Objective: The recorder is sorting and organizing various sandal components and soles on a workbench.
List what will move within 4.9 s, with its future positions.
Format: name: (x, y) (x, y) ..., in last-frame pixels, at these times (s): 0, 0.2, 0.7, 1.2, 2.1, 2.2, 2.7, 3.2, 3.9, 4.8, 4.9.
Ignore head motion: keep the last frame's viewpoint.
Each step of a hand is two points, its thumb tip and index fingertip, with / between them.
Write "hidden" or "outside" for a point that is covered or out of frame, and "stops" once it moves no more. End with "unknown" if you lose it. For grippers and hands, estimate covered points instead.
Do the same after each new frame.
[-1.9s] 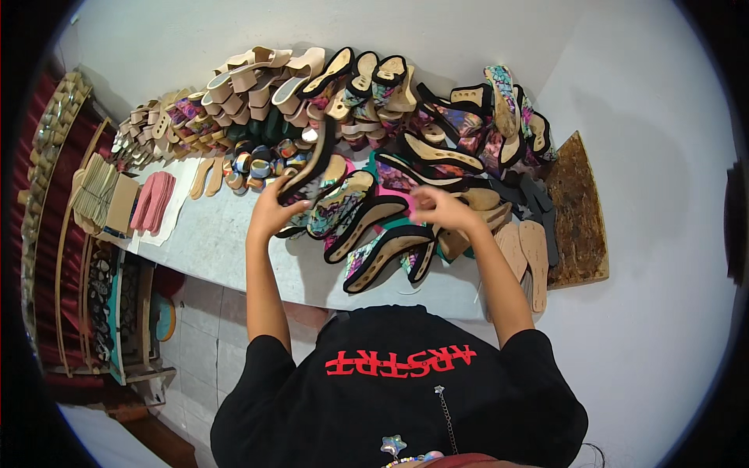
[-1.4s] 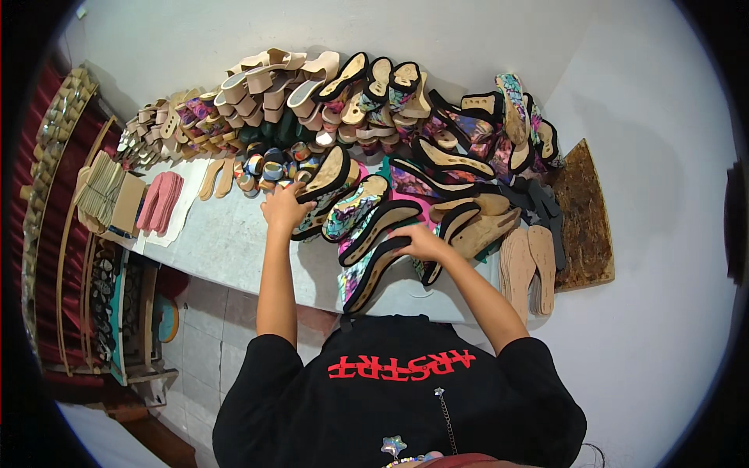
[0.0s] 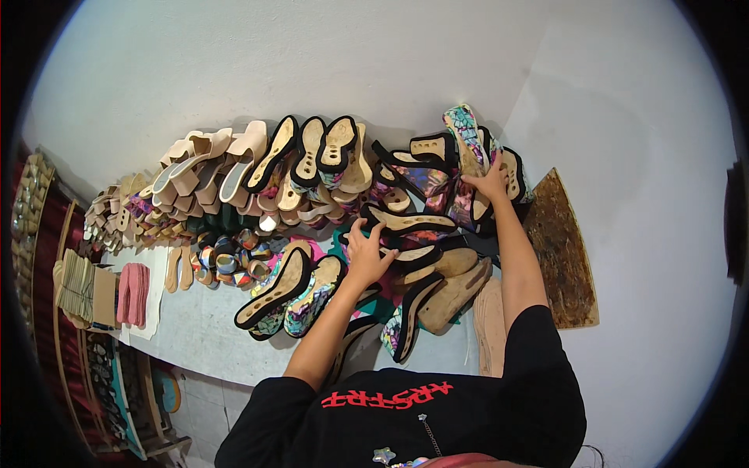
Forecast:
turquoise floral wedge with bare wooden underside: (467, 140) (468, 140) (493, 197) (445, 267) (426, 327) stops
floral wedge sole with black rim and drilled holes: (483, 187) (483, 185) (486, 273) (460, 310) (438, 347) stops
turquoise floral wedge sole with black rim: hidden hidden (482, 157) (482, 157) (482, 157) (482, 157) (481, 152) (495, 152) (394, 295) (390, 323) (390, 323)
pink floral wedge sole with black rim: hidden hidden hidden hidden hidden hidden (502, 160) (510, 162) (489, 291) (479, 294) (479, 294)
green floral wedge sole with black rim: (515, 175) (515, 175) (515, 175) (515, 175) (515, 175) (515, 175) (514, 178) (528, 189) (512, 283) (512, 313) (512, 313)
left hand: (395, 254)/(383, 224) (394, 254)/(383, 226) (429, 253)/(419, 230) (453, 303)/(445, 256) (473, 257)/(471, 229) (483, 226)/(480, 206) (493, 191)/(467, 170) (501, 183)/(483, 174) (359, 286)/(363, 280) (366, 242)/(365, 219) (364, 237)/(364, 209)
right hand: (466, 176)/(503, 148) (467, 173)/(503, 148) (484, 241)/(528, 220) (436, 330)/(485, 308) (497, 223)/(526, 210) (499, 207)/(534, 193) (502, 199)/(531, 192) (507, 217)/(537, 214) (517, 301)/(531, 294) (448, 224)/(465, 204) (433, 222)/(446, 198)

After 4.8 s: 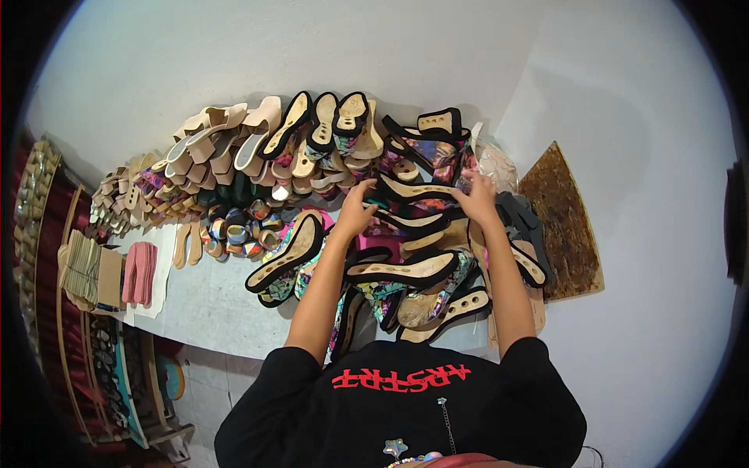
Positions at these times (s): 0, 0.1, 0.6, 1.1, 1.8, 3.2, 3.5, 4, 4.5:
purple floral wedge sole with black rim: (407, 222) (407, 222) (404, 223) (395, 215) stops
dark floral wedge sole with black rim and drilled holes: (437, 122) (437, 122) (437, 122) (437, 122) (436, 124) (338, 252) (340, 276) (340, 261) (346, 264)
left hand: (376, 209)/(374, 187) (373, 205)/(373, 178) (371, 238)/(367, 209) (366, 229)/(355, 198) (359, 219)/(353, 202) (302, 248)/(303, 233) (305, 286)/(292, 259) (309, 281)/(301, 256) (337, 231)/(323, 214)
right hand: (454, 192)/(470, 174) (440, 191)/(451, 169) (442, 215)/(447, 181) (450, 190)/(455, 166) (460, 149)/(460, 136) (402, 260)/(386, 246) (391, 263)/(382, 249) (386, 262)/(376, 238) (422, 192)/(424, 178)

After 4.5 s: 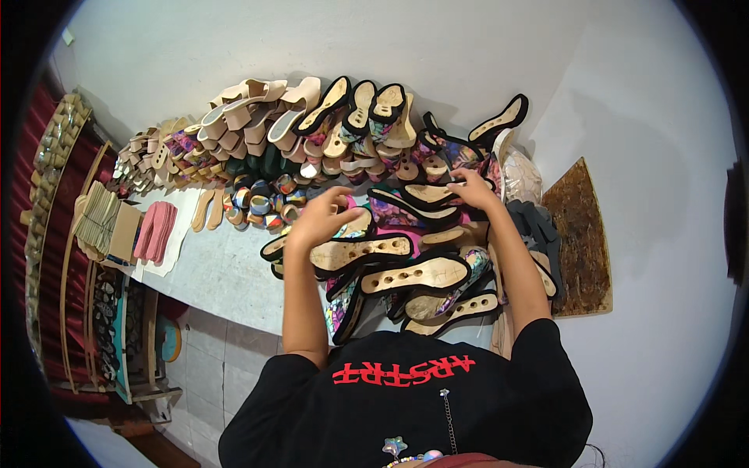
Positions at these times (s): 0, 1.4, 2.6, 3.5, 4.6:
purple floral wedge sole with black rim: (435, 194) (450, 191) stops
purple wedge sole with blue flower print: (497, 124) (497, 124) (497, 124) (497, 124) (523, 101)
magenta floral wedge sole with black rim: (447, 143) (434, 138) (432, 117) (426, 139) (425, 142)
dark purple floral wedge sole: hidden (458, 143) (474, 153) stops
left hand: (359, 213)/(347, 195) (445, 169)/(446, 157) (438, 133)/(430, 116) (435, 163)/(429, 146) (473, 150)/(465, 121)
right hand: (446, 189)/(450, 176) (455, 173)/(467, 163) (457, 175)/(462, 156) (467, 181)/(475, 167) (527, 116)/(527, 119)

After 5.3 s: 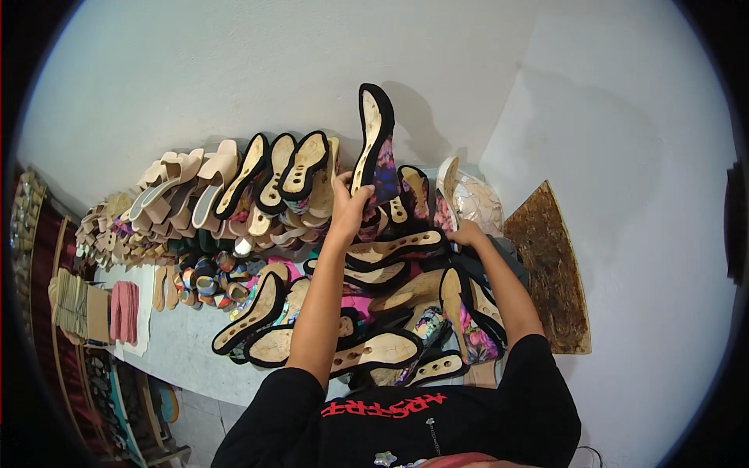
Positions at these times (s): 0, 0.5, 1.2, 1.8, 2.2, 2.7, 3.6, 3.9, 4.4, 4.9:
purple floral wedge sole with black rim: (396, 248) (396, 248) (396, 248) (396, 248) (396, 248) (396, 248) (396, 248) (396, 248) (396, 248) (379, 251)
purple wedge sole with blue flower print: (376, 150) (337, 173) (349, 188) (384, 200) (394, 211) (422, 184) (384, 185) (396, 182) (384, 185) (383, 183)
pink floral wedge sole with white rim: (446, 197) (400, 181) (440, 183) (435, 185) (437, 183) (433, 201) stops
left hand: (369, 188)/(358, 179) (320, 196)/(326, 190) (332, 210)/(339, 203) (362, 221)/(368, 214) (377, 231)/(384, 228) (442, 255)/(426, 211) (367, 225)/(360, 206) (370, 231)/(364, 210) (361, 224)/(347, 198) (328, 285)/(329, 257)
right hand: (444, 238)/(456, 233) (416, 194)/(431, 186) (436, 204)/(450, 189) (430, 219)/(439, 194) (431, 217)/(443, 199) (421, 206)/(425, 198) (387, 209)/(402, 188) (402, 200)/(411, 181) (385, 208)/(398, 176) (417, 251)/(417, 231)

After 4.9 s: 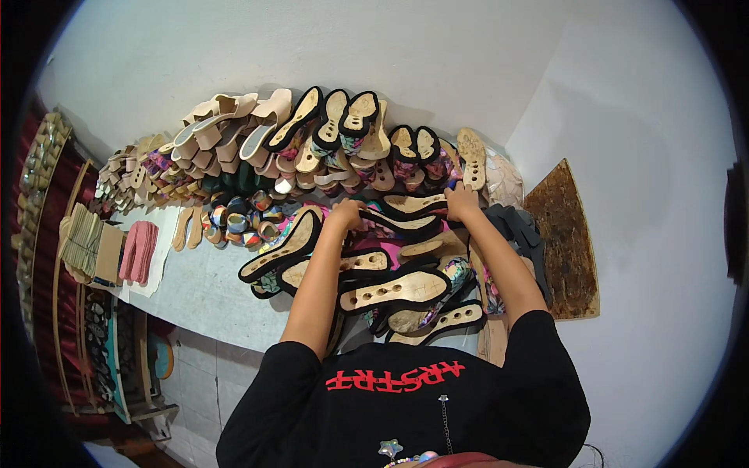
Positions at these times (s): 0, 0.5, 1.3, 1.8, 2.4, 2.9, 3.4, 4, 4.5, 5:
turquoise floral wedge sole with black rim: (394, 291) (394, 291) (394, 291) (394, 291) (394, 291) (394, 291) (394, 291) (400, 290) (394, 269) (386, 272)
pink floral wedge sole with black rim: (486, 278) (486, 278) (486, 278) (486, 278) (486, 278) (486, 278) (486, 278) (486, 278) (487, 268) (471, 263)
purple floral wedge sole with black rim: (417, 205) (417, 209) (479, 150) (494, 137) (488, 142) (478, 143) stops
purple floral wedge sole with black rim: (398, 225) (398, 230) (434, 191) (448, 147) (460, 146) (455, 145) stops
left hand: (362, 233)/(366, 208) (361, 231)/(357, 207) (416, 207)/(408, 167) (436, 172)/(416, 147) (463, 179)/(458, 158) (462, 176)/(459, 156) (409, 201)/(401, 190) (407, 292)/(412, 258) (404, 287)/(410, 234) (396, 261)/(390, 215)
right hand: (448, 214)/(450, 195) (455, 209)/(451, 189) (464, 166)/(483, 158) (483, 155)/(499, 149) (477, 163)/(488, 151) (479, 164)/(485, 149) (482, 176)/(505, 153) (497, 312)/(519, 267) (482, 316)/(511, 278) (457, 300)/(486, 270)

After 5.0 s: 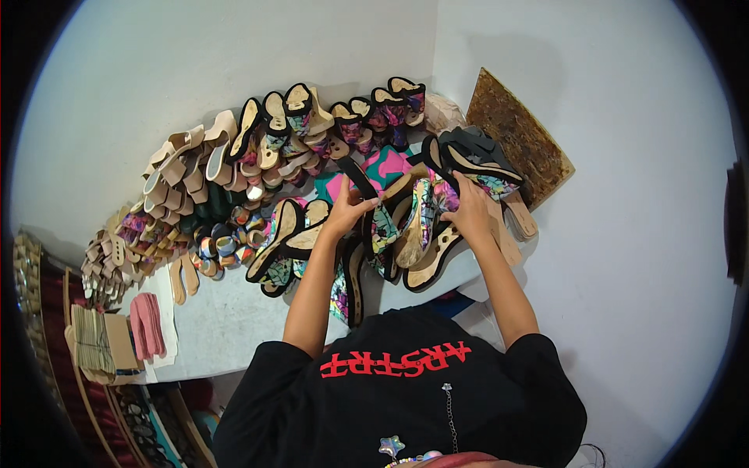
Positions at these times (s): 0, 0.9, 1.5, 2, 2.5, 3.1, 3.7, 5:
turquoise floral wedge sole with black rim: (372, 216) (384, 182) (381, 182) (381, 182) (383, 179) (384, 178) (383, 187) (354, 97)
pink floral wedge sole with black rim: (440, 175) (453, 92) (435, 83) (430, 99) stops
dark floral wedge sole with black rim and drilled holes: (308, 238) (308, 238) (308, 238) (308, 238) (308, 238) (308, 238) (308, 238) (339, 224)
left hand: (376, 203)/(355, 171) (403, 185)/(362, 165) (402, 191)/(362, 178) (402, 192)/(363, 178) (404, 191)/(363, 177) (404, 192)/(362, 180) (373, 200)/(360, 193) (333, 252)/(303, 236)
right hand: (445, 216)/(456, 176) (462, 120)/(465, 100) (457, 96)/(444, 98) (431, 103)/(446, 117) (430, 107)/(438, 98) (427, 115)/(433, 93) (416, 158)/(416, 137) (357, 97)/(369, 76)

